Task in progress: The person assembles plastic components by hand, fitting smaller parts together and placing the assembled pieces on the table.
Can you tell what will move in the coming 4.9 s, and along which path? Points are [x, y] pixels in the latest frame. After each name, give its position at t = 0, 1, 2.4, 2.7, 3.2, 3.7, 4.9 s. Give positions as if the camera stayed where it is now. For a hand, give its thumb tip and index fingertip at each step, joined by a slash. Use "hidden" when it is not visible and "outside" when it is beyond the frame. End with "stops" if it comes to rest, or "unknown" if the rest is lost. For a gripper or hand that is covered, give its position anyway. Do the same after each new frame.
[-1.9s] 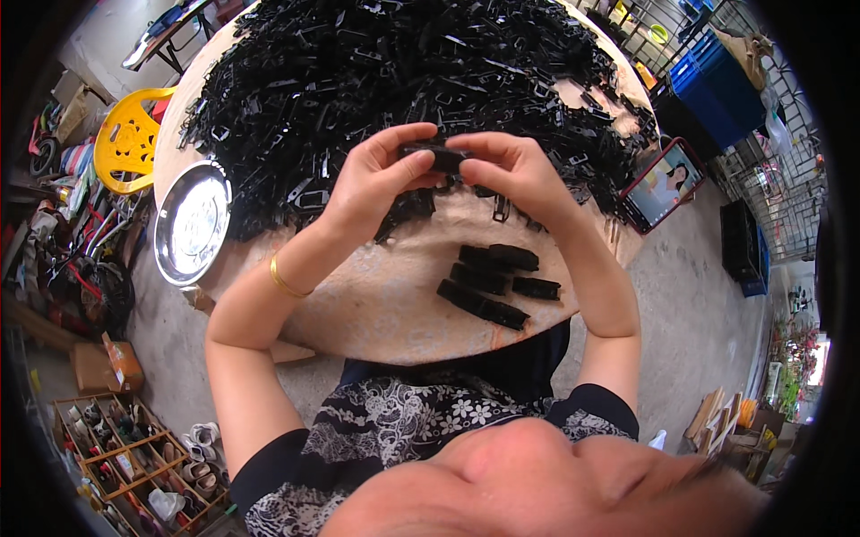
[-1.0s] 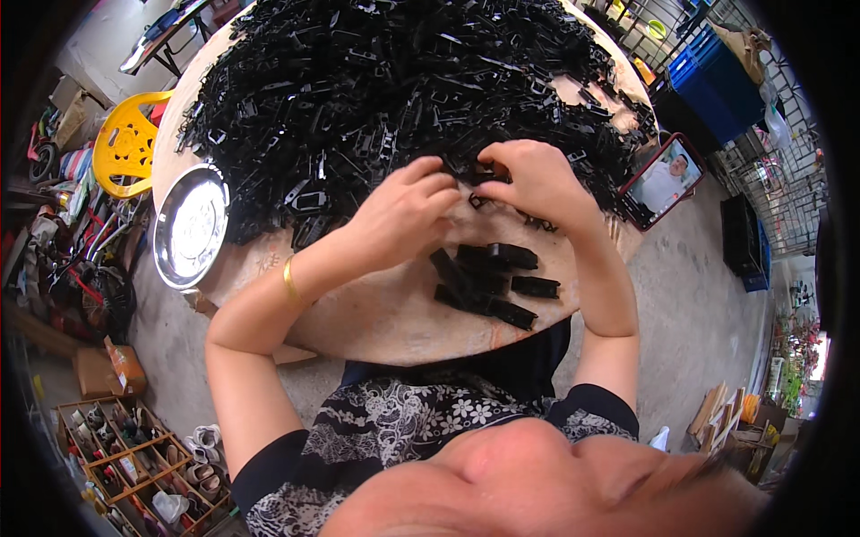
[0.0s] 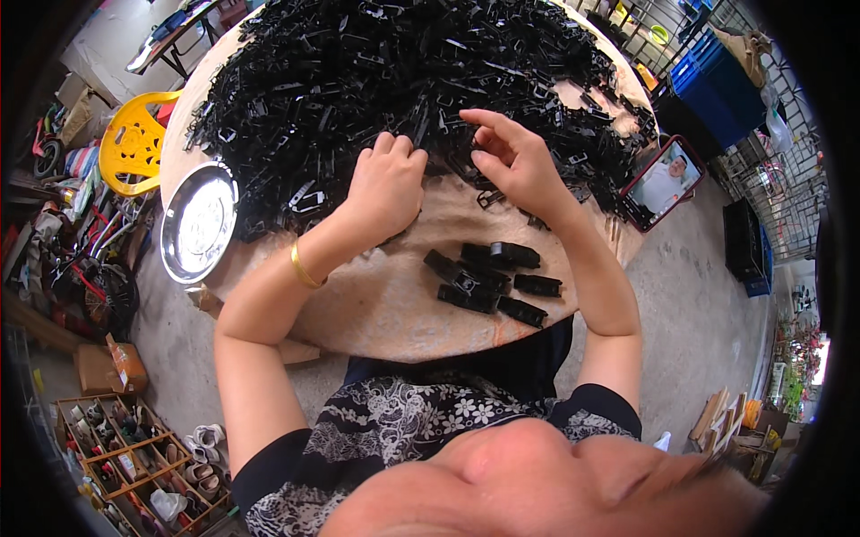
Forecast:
black plastic buckle assembly: hidden [436, 150] [443, 158] [442, 159] [442, 157] [447, 151] [457, 266]
left hand: [415, 179]/[419, 160] [433, 155]/[436, 127] [426, 155]/[440, 143] [426, 156]/[437, 143] [430, 162]/[435, 140] [437, 156]/[438, 120] [417, 128]/[412, 107]
right hand: [478, 158]/[466, 135] [460, 155]/[470, 155] [462, 151]/[457, 138] [461, 155]/[464, 146] [458, 161]/[467, 156] [461, 163]/[463, 154] [464, 159]/[459, 140]

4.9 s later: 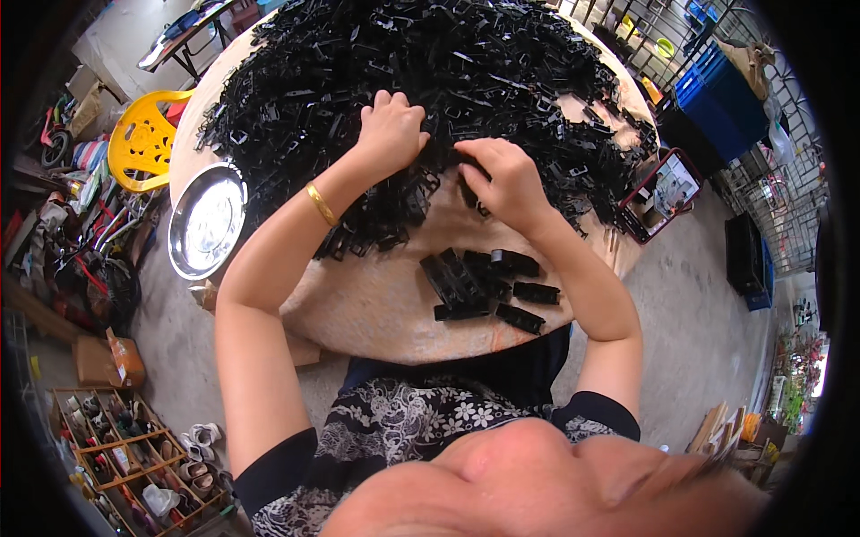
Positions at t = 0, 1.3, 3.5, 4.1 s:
left hand: [422, 137]/[418, 117] [421, 132]/[430, 113] [424, 150]/[435, 136] [439, 179]/[445, 145]
right hand: [467, 168]/[462, 150] [466, 166]/[462, 149] [474, 166]/[460, 141] [470, 175]/[471, 165]

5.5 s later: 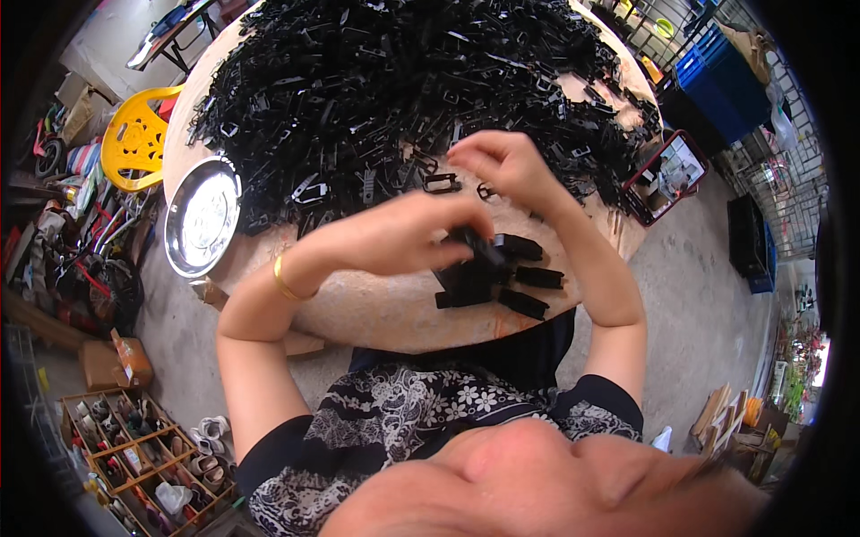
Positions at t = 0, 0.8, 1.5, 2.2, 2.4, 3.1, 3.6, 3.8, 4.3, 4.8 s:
black plastic buckle assembly: [481, 247] [474, 325] stops
black plastic buckle assembly: hidden hidden [437, 146] [436, 146] [441, 147] [422, 128] [440, 152] [444, 149] [447, 146] hidden
small black plastic frame clip: [442, 183] [442, 183] [442, 183] [442, 183] [442, 183] [446, 210] [474, 151] [472, 154] hidden hidden
left hand: [457, 252]/[479, 230] [432, 151]/[440, 132] [425, 124]/[441, 127] [419, 124]/[436, 128] [429, 135]/[439, 131] [403, 115]/[415, 109] [426, 140]/[444, 137] [432, 143]/[440, 131] [440, 145]/[444, 115] [458, 212]/[466, 190]
right hand: [461, 163]/[453, 154] [467, 152]/[459, 134] [456, 154]/[453, 134] [456, 154]/[461, 131] [456, 161]/[458, 138] [451, 219]/[434, 196] [460, 162]/[460, 133] [461, 162]/[457, 134] [470, 155]/[461, 141] [492, 189]/[490, 174]

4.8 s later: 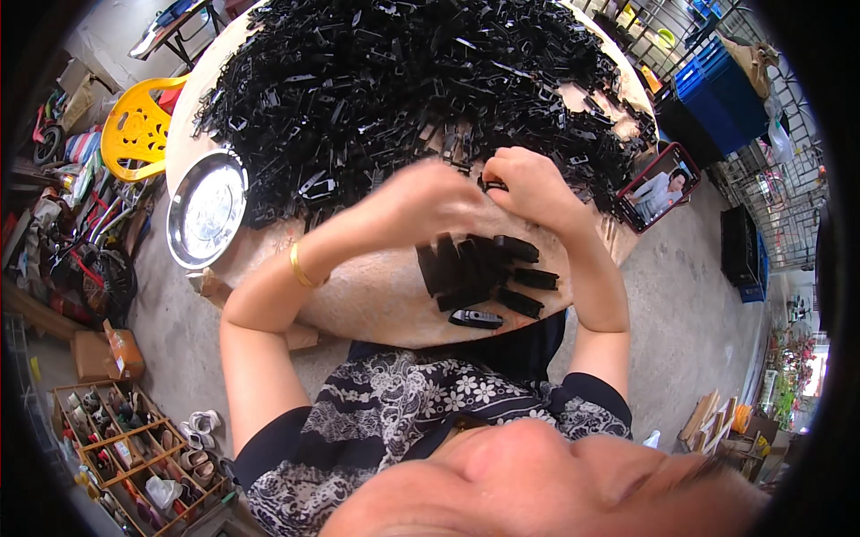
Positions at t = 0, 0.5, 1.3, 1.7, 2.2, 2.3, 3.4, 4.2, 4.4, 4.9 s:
black plastic buckle assembly: hidden hidden [426, 136] [433, 139] [442, 156] [441, 156] [453, 156] [459, 152] [456, 148] [494, 251]
small black plastic frame clip: hidden hidden [479, 201] [483, 194] [472, 157] [466, 157] hidden hidden hidden hidden
left hand: [461, 212]/[470, 191] [407, 132]/[410, 109] [438, 146]/[439, 128] [431, 144]/[433, 127] [448, 166]/[450, 149] [448, 167]/[450, 148] [442, 156]/[451, 143] [453, 157]/[457, 123] [454, 163]/[462, 132] [443, 150]/[441, 140]
right hand: [493, 191]/[492, 177] [483, 154]/[479, 135] [510, 127]/[511, 118] [485, 202]/[474, 183] [474, 160]/[471, 150] [473, 164]/[469, 153] [484, 154]/[483, 147] [471, 169]/[466, 156] [480, 158]/[472, 147] [462, 176]/[462, 167]

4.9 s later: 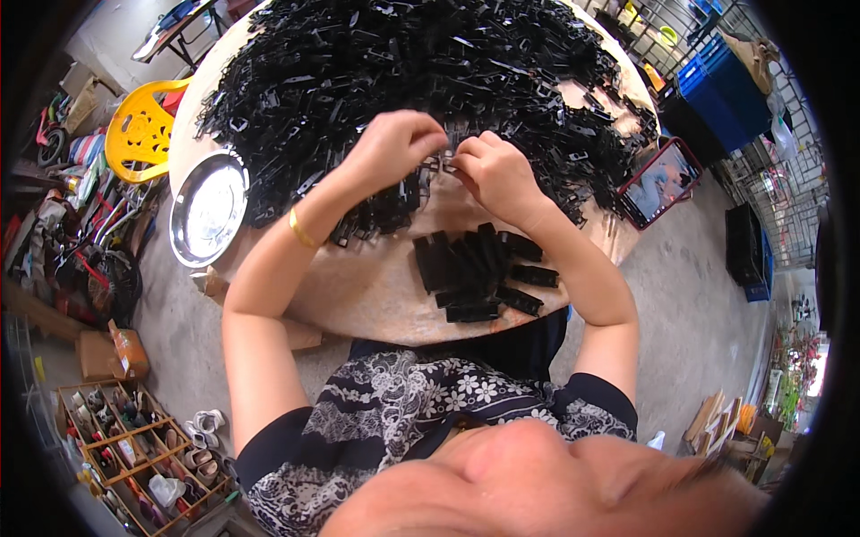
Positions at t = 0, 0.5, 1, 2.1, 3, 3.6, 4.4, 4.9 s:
black plastic buckle assembly: hidden hidden [446, 137] [454, 153] [472, 189] [481, 206] [474, 177] [455, 147]
left hand: [444, 148]/[442, 138] [433, 102]/[430, 87] [450, 147]/[457, 128] [447, 156]/[463, 131] [470, 186]/[476, 173] [477, 207]/[488, 190] [464, 173]/[477, 160] [443, 141]/[453, 128]
right hand: [462, 175]/[463, 165] [495, 132]/[484, 111] [490, 131]/[484, 112] [469, 164]/[470, 141] [515, 112]/[511, 100] [477, 121]/[473, 109] [470, 111]/[460, 97] [468, 146]/[473, 140]

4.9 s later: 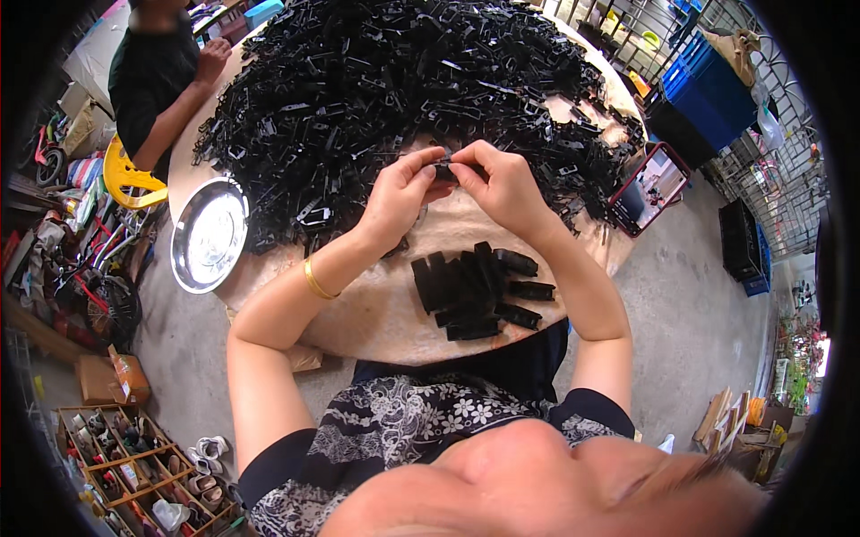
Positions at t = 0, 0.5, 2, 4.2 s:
bunch of black plastic buckles: [480, 289] [480, 289] [488, 344] hidden
left hand: [432, 164]/[442, 151] [447, 170]/[449, 141] [471, 362]/[498, 315] [443, 211]/[448, 190]
right hand: [457, 167]/[461, 161] [462, 169]/[471, 162] [487, 372]/[502, 306] [455, 142]/[449, 126]

